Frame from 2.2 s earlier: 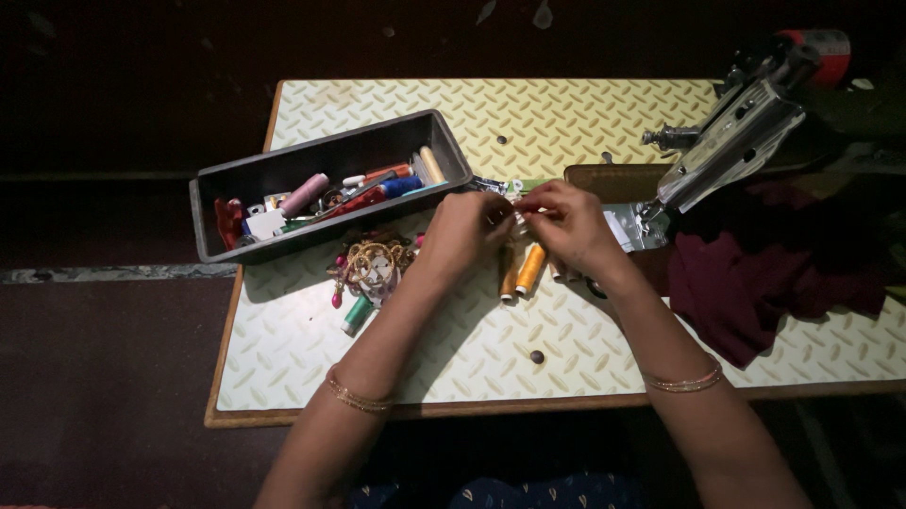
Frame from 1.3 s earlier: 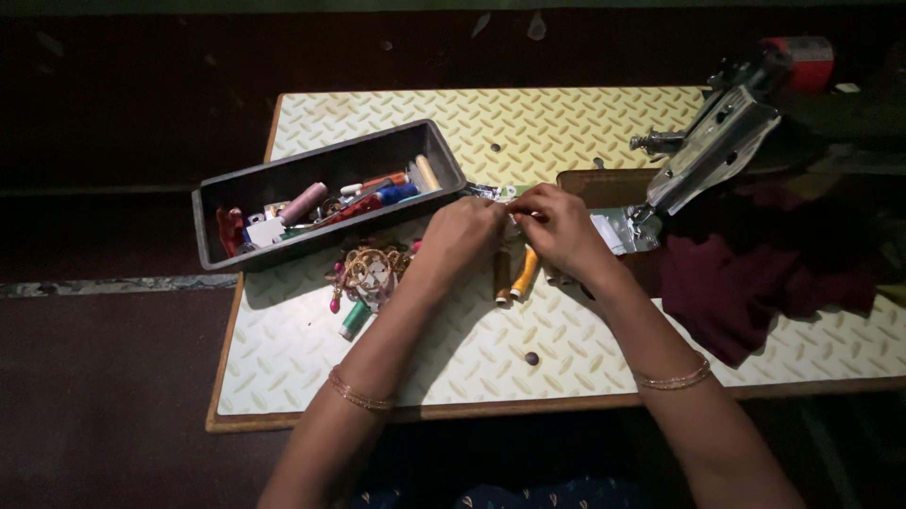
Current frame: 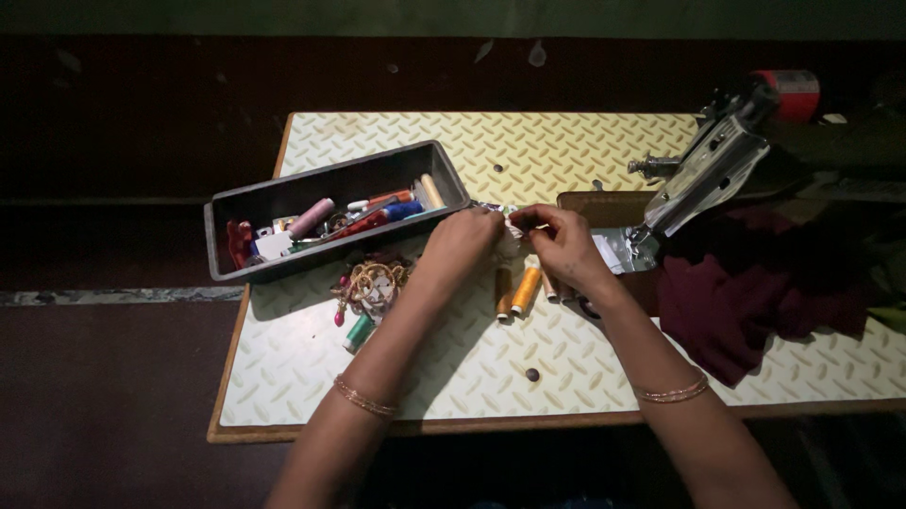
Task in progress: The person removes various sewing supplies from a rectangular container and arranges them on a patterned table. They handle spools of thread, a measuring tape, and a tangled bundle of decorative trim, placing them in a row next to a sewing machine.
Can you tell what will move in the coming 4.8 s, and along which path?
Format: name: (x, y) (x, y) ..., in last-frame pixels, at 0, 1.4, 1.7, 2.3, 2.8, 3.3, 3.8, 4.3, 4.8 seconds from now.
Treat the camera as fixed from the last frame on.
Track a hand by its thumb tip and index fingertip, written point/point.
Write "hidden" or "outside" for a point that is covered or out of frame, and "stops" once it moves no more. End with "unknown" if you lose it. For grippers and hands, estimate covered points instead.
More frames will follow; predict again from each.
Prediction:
ball of white cord: (511, 235) (512, 251) (507, 245) (501, 244) (494, 235) (560, 186) (561, 207) (562, 218) (563, 230)
left hand: (490, 233)/(491, 230) (492, 255)/(507, 233) (495, 241)/(497, 221) (494, 232)/(493, 225) (502, 251)/(496, 210) (503, 222)/(496, 169) (407, 168)/(397, 145) (265, 204)/(244, 186) (355, 266)/(351, 247)
right hand: (534, 231)/(515, 220) (520, 241)/(517, 238) (514, 237)/(512, 226) (505, 241)/(511, 230) (514, 233)/(505, 219) (555, 198)/(571, 162) (545, 216)/(569, 195) (548, 210)/(560, 205) (468, 255)/(454, 237)

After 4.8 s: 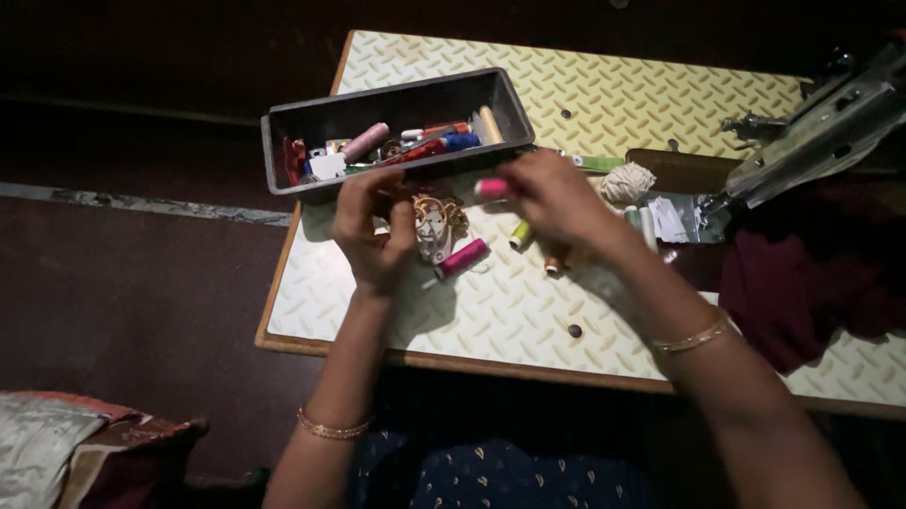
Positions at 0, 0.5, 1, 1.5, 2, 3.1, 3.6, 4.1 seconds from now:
bright pink thread spool: (494, 188) (537, 225) (538, 237) (564, 226) stops
lime green thread spool: (521, 233) (521, 233) (524, 210) (547, 212) (545, 212) (546, 224) stops
dark magenta thread spool: (462, 257) (462, 257) (462, 257) (462, 257) (462, 257) (488, 209) (613, 127) (684, 104)
left hand: (398, 197)/(395, 175) (481, 234)/(494, 188) (516, 258)/(518, 213) (545, 273)/(543, 201) (546, 250)/(542, 189) (508, 248)/(474, 160) (466, 202)/(475, 194) (451, 194)/(454, 179)
right hand: (511, 202)/(498, 183) (552, 231)/(533, 212) (543, 265)/(540, 183) (690, 178)/(680, 154) (644, 196)/(628, 180) (515, 201)/(507, 181) (633, 132)/(638, 113) (688, 135)/(697, 123)

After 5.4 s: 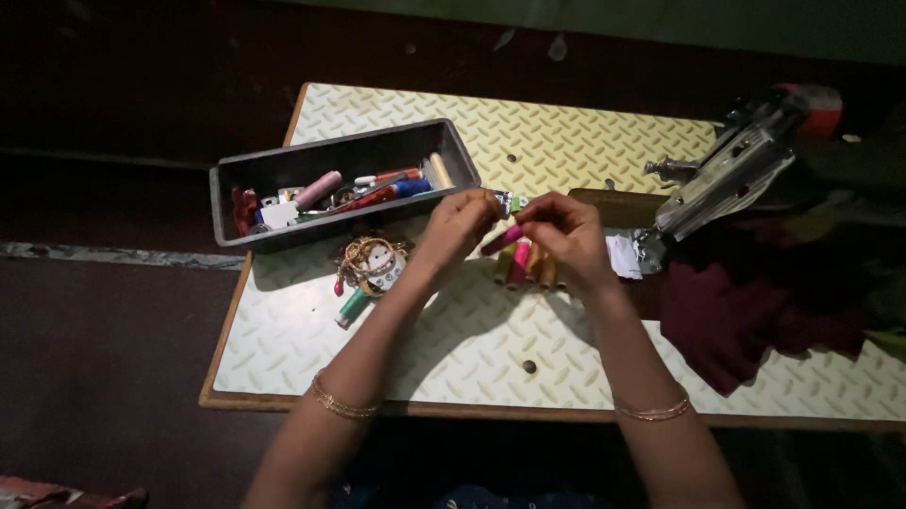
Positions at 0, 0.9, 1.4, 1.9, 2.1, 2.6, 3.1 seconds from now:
dark magenta thread spool: (504, 239) (659, 189) (854, 223) (755, 183) (539, 199) (618, 169) (763, 162)
left hand: (490, 202)/(499, 216) (468, 193)/(479, 206) (419, 167)/(422, 187) (446, 179)/(448, 191) (461, 193)/(466, 203) (452, 200)/(454, 214) (438, 193)/(444, 207)
right hand: (528, 224)/(523, 216) (665, 186)/(654, 173) (870, 239)/(822, 248) (739, 180)/(736, 183) (507, 214)/(501, 183) (610, 154)/(598, 161) (749, 139)/(732, 133)

